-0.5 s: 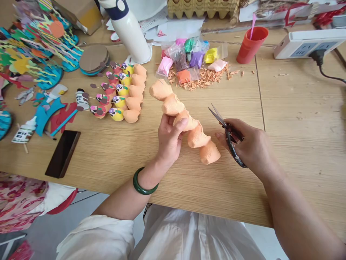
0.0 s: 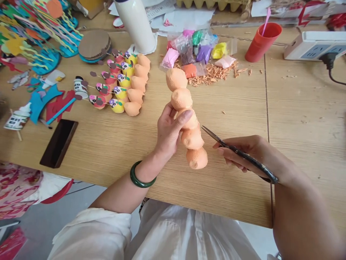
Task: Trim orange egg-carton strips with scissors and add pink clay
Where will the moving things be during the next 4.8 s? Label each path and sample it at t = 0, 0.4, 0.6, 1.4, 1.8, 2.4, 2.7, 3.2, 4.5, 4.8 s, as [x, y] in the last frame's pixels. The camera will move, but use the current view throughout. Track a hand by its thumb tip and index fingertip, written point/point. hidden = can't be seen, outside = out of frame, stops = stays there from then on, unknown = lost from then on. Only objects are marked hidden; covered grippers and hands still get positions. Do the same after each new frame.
orange egg-carton strip: [188, 119] [189, 120] [189, 120] [196, 102] [191, 107] [193, 112] [189, 109] [191, 108] [209, 135] [197, 115]
black-handled scissors: [235, 151] [231, 153] [231, 153] [231, 140] [224, 145] [231, 146] [226, 146] [228, 146] [240, 158] [238, 148]
left hand: [191, 107]/[185, 105] [193, 109]/[187, 106] [191, 107]/[189, 106] [191, 107]/[198, 103] [205, 127]/[197, 110] [196, 128]/[198, 120] [199, 124]/[194, 115] [199, 125]/[196, 115] [194, 152]/[218, 148] [196, 126]/[203, 118]
right hand: [216, 149]/[220, 159] [215, 150]/[215, 158] [214, 150]/[224, 164] [216, 140]/[219, 145] [214, 143]/[218, 148] [217, 147]/[216, 154] [206, 150]/[211, 145] [210, 147]/[215, 146] [234, 166]/[226, 172] [228, 158]/[220, 154]

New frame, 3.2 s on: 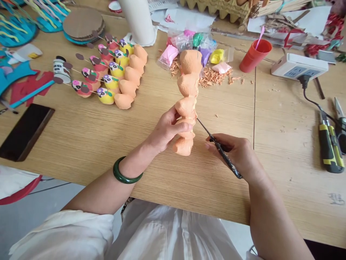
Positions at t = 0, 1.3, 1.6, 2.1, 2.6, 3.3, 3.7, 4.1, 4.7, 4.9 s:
orange egg-carton strip: [187, 108] [203, 135] [192, 114] [173, 98] [177, 106] [178, 111] [182, 111] [182, 111] [179, 104] [179, 103]
black-handled scissors: [219, 147] [229, 160] [228, 150] [200, 139] [200, 134] [200, 138] [204, 136] [203, 138] [211, 131] [207, 134]
left hand: [194, 125]/[191, 115] [187, 151]/[210, 149] [191, 125]/[198, 118] [179, 106]/[174, 91] [182, 110]/[182, 111] [185, 117]/[183, 115] [189, 118]/[190, 113] [188, 119]/[189, 114] [186, 113]/[183, 112] [187, 110]/[183, 109]
right hand: [202, 147]/[207, 146] [224, 167]/[215, 172] [219, 158]/[211, 155] [186, 133]/[191, 146] [192, 124]/[194, 144] [184, 134]/[199, 149] [187, 133]/[199, 147] [189, 128]/[201, 148] [199, 122]/[201, 138] [191, 131]/[198, 142]

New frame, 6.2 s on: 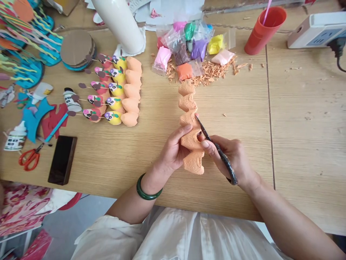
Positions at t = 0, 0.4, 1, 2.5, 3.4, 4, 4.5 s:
orange egg-carton strip: [190, 123] [189, 122] [189, 121] [178, 117] [187, 116] [188, 112] [183, 109]
black-handled scissors: [215, 147] [214, 147] [215, 149] [222, 154] [227, 142] [225, 139] [222, 140]
left hand: [192, 123]/[198, 121] [193, 122]/[200, 119] [194, 125]/[195, 125] [197, 128]/[176, 112] [186, 118]/[187, 115] [178, 119]/[184, 114] [174, 118]/[179, 112]
right hand: [198, 143]/[207, 154] [195, 147]/[205, 152] [197, 144]/[212, 158] [203, 147]/[217, 165] [214, 122]/[211, 136] [218, 120]/[211, 131] [213, 124]/[208, 134]

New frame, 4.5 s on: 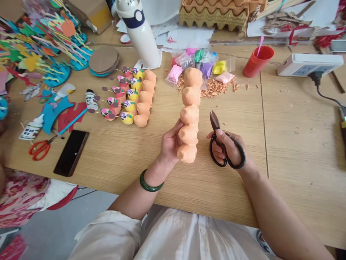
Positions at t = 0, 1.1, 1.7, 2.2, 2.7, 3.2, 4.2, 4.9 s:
orange egg-carton strip: [190, 116] [191, 119] [175, 118] [177, 120] [166, 116] [162, 114] [179, 122] [186, 126]
black-handled scissors: [223, 142] [219, 143] [223, 140] [273, 153] [276, 168] [283, 175] stops
left hand: [181, 122]/[186, 117] [176, 120]/[186, 120] [162, 111]/[175, 111] [167, 113]/[174, 118] [153, 110]/[164, 106] [150, 109]/[164, 102] [169, 114]/[186, 109] [177, 118]/[187, 117]
right hand: [215, 129]/[210, 138] [210, 133]/[211, 143] [212, 130]/[210, 136] [269, 155]/[276, 149] [257, 175]/[256, 162] [199, 140]/[189, 127] [219, 126]/[211, 116] [247, 123]/[240, 120]

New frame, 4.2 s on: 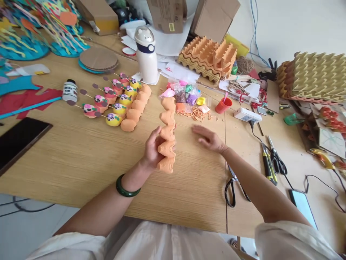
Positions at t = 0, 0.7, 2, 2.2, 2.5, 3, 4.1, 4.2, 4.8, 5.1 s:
orange egg-carton strip: [168, 134] [174, 137] [176, 142] [177, 143] stops
black-handled scissors: [235, 184] [235, 184] [204, 153] [199, 157] [196, 162] stops
left hand: [161, 125]/[175, 124] [168, 130]/[176, 131] [171, 138]/[182, 128] [173, 136]/[182, 129] [174, 136]/[186, 135] [177, 138]/[183, 137] stops
right hand: [197, 143]/[192, 134] [216, 144]/[211, 141] [203, 155]/[194, 148] [194, 154]/[190, 151] [187, 163]/[184, 158] [187, 163]/[182, 160] [187, 162]/[183, 163] [187, 161]/[182, 163] [184, 165]/[187, 166] [184, 165]/[184, 162]

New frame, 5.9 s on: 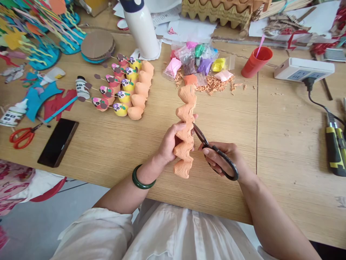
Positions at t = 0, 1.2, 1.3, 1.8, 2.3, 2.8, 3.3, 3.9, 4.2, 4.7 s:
orange egg-carton strip: [185, 132] [187, 137] [188, 138] [192, 149] [194, 152] [195, 154] [195, 155] [194, 155] [194, 158] [194, 154]
black-handled scissors: [214, 152] [230, 151] [232, 153] [244, 159] [244, 163] [246, 167] [246, 171] [240, 166] [240, 171] [242, 166]
left hand: [185, 123]/[197, 118] [190, 125]/[206, 126] [192, 126]/[207, 130] [200, 137]/[207, 148] [200, 141]/[208, 152] [201, 144]/[213, 153] unknown
right hand: [202, 150]/[204, 158] [214, 155]/[213, 150] [216, 158]/[214, 154] [235, 165]/[222, 162] [232, 170]/[221, 163] [234, 178]/[223, 169] [238, 183]/[228, 179] [239, 175]/[224, 175] [250, 183]/[223, 177] [235, 177]/[224, 170]

